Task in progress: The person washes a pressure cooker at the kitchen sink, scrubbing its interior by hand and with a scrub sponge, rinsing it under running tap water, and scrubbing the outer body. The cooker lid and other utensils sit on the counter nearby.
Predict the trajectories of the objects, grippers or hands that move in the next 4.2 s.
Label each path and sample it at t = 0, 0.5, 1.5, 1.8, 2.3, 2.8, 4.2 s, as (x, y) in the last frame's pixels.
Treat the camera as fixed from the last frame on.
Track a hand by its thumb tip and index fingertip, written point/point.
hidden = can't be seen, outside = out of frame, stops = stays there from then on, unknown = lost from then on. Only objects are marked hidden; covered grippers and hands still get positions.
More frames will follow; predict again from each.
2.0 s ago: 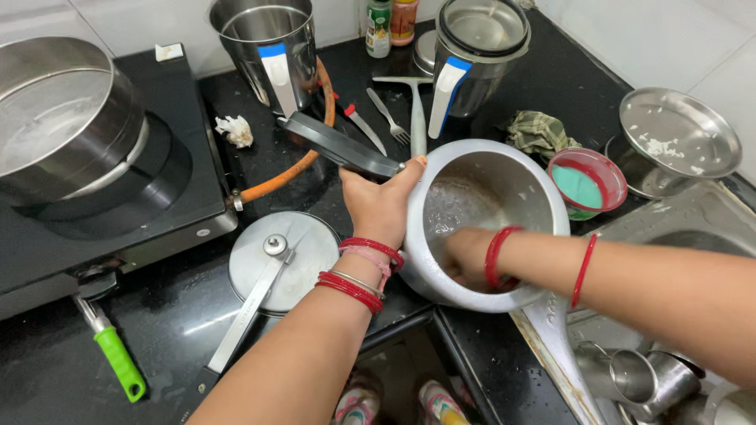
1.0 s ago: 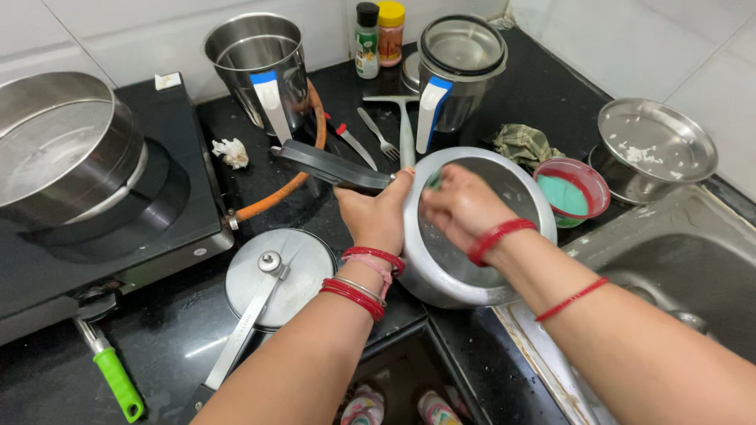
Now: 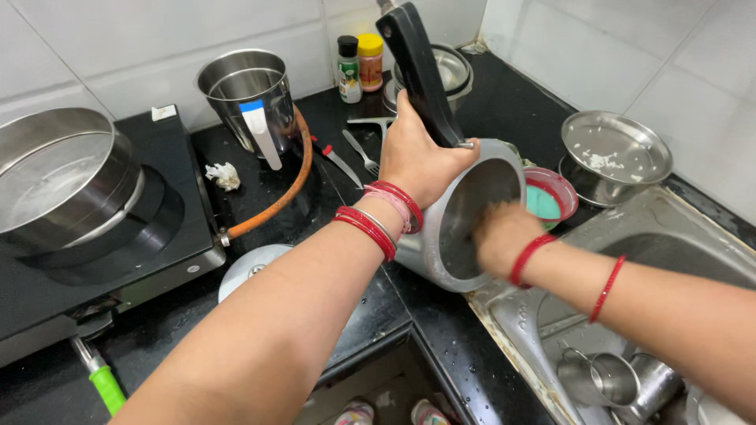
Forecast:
aluminium pressure cooker with black handle: (463, 216) (466, 218) (470, 220) (470, 216) (465, 213) (463, 217) (485, 212)
left hand: (475, 141)/(422, 94) (480, 151)/(426, 96) (475, 152)/(423, 105) (463, 146)/(408, 119) (437, 145)/(377, 131) (434, 149)/(372, 132) (479, 141)/(417, 115)
right hand: (480, 245)/(484, 236) (452, 261)/(450, 253) (426, 249)/(414, 238) (499, 157)/(496, 153) (478, 154)/(478, 151) (460, 155)/(458, 146) (443, 264)/(431, 258)

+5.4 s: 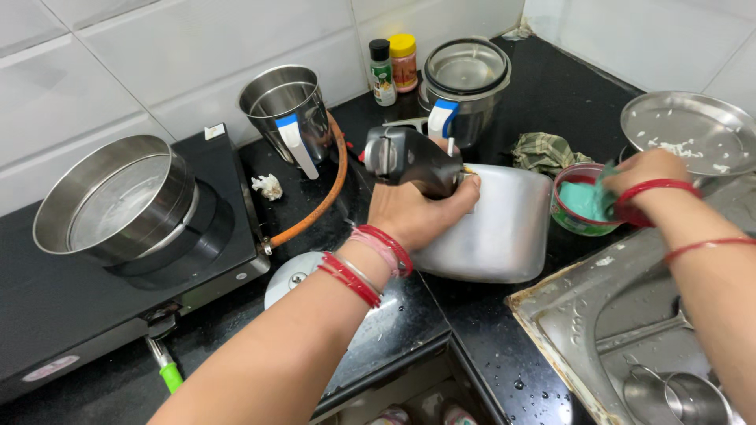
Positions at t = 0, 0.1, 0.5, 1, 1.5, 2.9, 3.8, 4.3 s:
aluminium pressure cooker with black handle: (482, 222) (480, 217) (507, 208) (490, 218) (499, 206) (487, 212) (605, 277) outside
green scrub sponge: (606, 191) (626, 175) (539, 173) hidden hidden hidden hidden hidden
left hand: (477, 183)/(456, 174) (475, 173)/(459, 175) (490, 140)/(469, 165) (497, 124)/(470, 164) (497, 120)/(470, 159) (482, 129)/(469, 146) (619, 198)/(591, 207) outside
right hand: (602, 186)/(618, 174) (626, 169)/(634, 166) (540, 187)/(527, 158) (504, 166)/(512, 129) (513, 158)/(525, 118) (502, 169)/(510, 130) (644, 197)/(646, 164) outside

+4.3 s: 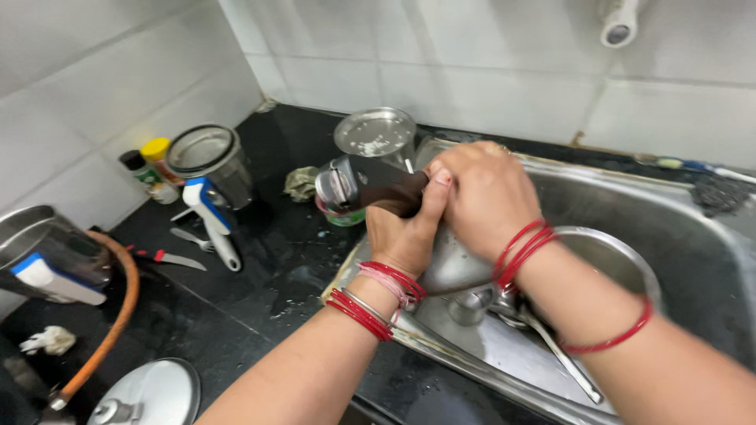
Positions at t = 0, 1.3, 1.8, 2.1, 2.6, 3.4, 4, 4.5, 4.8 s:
aluminium pressure cooker with black handle: (455, 234) (508, 192) (501, 202) (541, 190) (572, 174) (473, 234) (429, 273) (407, 272) (415, 277)
green scrub sponge: hidden hidden hidden hidden hidden hidden (460, 213) (382, 239) (385, 276)
left hand: (450, 177)/(445, 187) (457, 149)/(451, 163) (469, 159)/(459, 170) (454, 130)/(466, 140) (452, 124)/(466, 129) (426, 104)/(427, 120) (330, 156)/(343, 172) (297, 173)/(312, 196) (304, 175)/(314, 193)
right hand: (454, 180)/(449, 181) (498, 190)/(506, 156) (475, 175)/(477, 149) (581, 129)/(551, 140) (557, 195)/(532, 188) (477, 159)/(440, 165) (471, 180)/(452, 219) (383, 244)/(383, 234) (391, 284)/(390, 267)

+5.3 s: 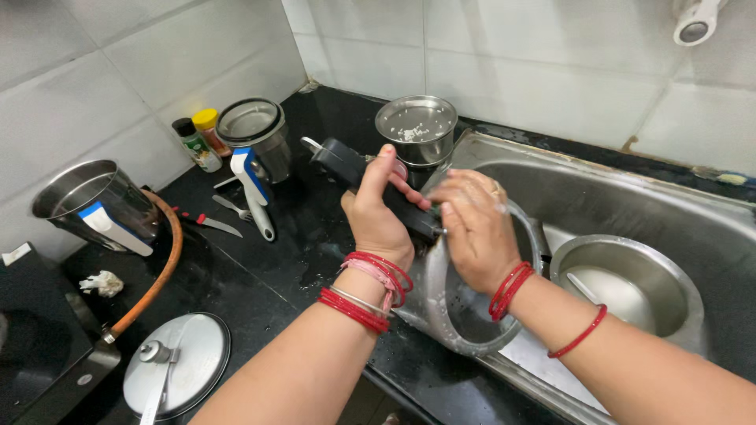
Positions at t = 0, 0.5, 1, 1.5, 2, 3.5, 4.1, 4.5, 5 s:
aluminium pressure cooker with black handle: (470, 274) (464, 279) (456, 265) (458, 273) (486, 278) (548, 182) (482, 208) (349, 220) (304, 231)
green scrub sponge: (443, 222) (468, 199) (529, 269) (523, 254) (516, 239) hidden hidden (443, 247) (410, 201)
left hand: (381, 149)/(392, 176) (393, 163)/(400, 179) (358, 158)/(372, 174) (465, 264)/(485, 214) (482, 273)/(471, 230) (511, 166)/(494, 164) (492, 167)/(444, 164) (398, 214)/(378, 196) (354, 225)/(340, 211)
right hand: (457, 209)/(444, 201) (486, 198)/(473, 202) (512, 257)/(521, 265) (491, 252)/(498, 278) (537, 225)/(506, 223) (553, 200)/(518, 181) (502, 213)/(462, 206) (435, 224)/(423, 231) (401, 241)/(403, 233)

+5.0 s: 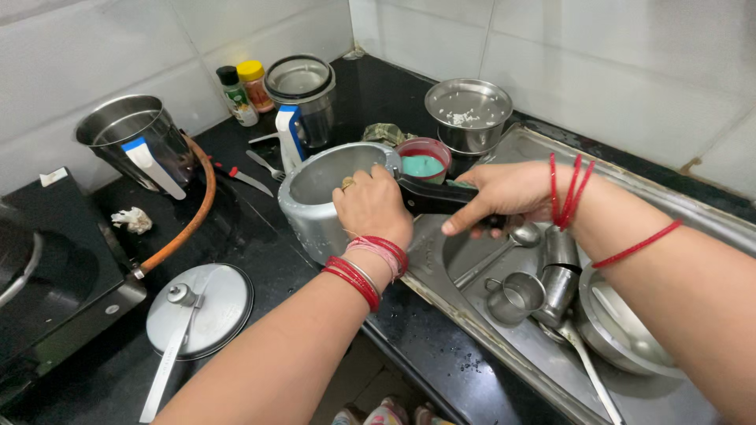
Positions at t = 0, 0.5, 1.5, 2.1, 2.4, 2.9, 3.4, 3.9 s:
aluminium pressure cooker with black handle: (343, 201) (354, 190) (348, 190) (367, 194) (372, 192) (384, 202) (376, 206) (374, 209)
green scrub sponge: (463, 187) (480, 191) (509, 200) (428, 161) hidden hidden hidden hidden
left hand: (394, 203)/(383, 186) (393, 236)/(365, 223) (401, 222)/(372, 215) (408, 238)/(399, 215) (410, 218)/(394, 205) (425, 4)/(407, 17) (349, 6)/(350, 17) (333, 16)/(332, 22)
right hand: (448, 226)/(448, 219) (468, 228)/(476, 203) (521, 148)/(496, 165) (444, 141)/(440, 153) (443, 111)/(446, 116) (357, 97)/(361, 85) (342, 180)/(368, 129) (372, 179)/(375, 144)

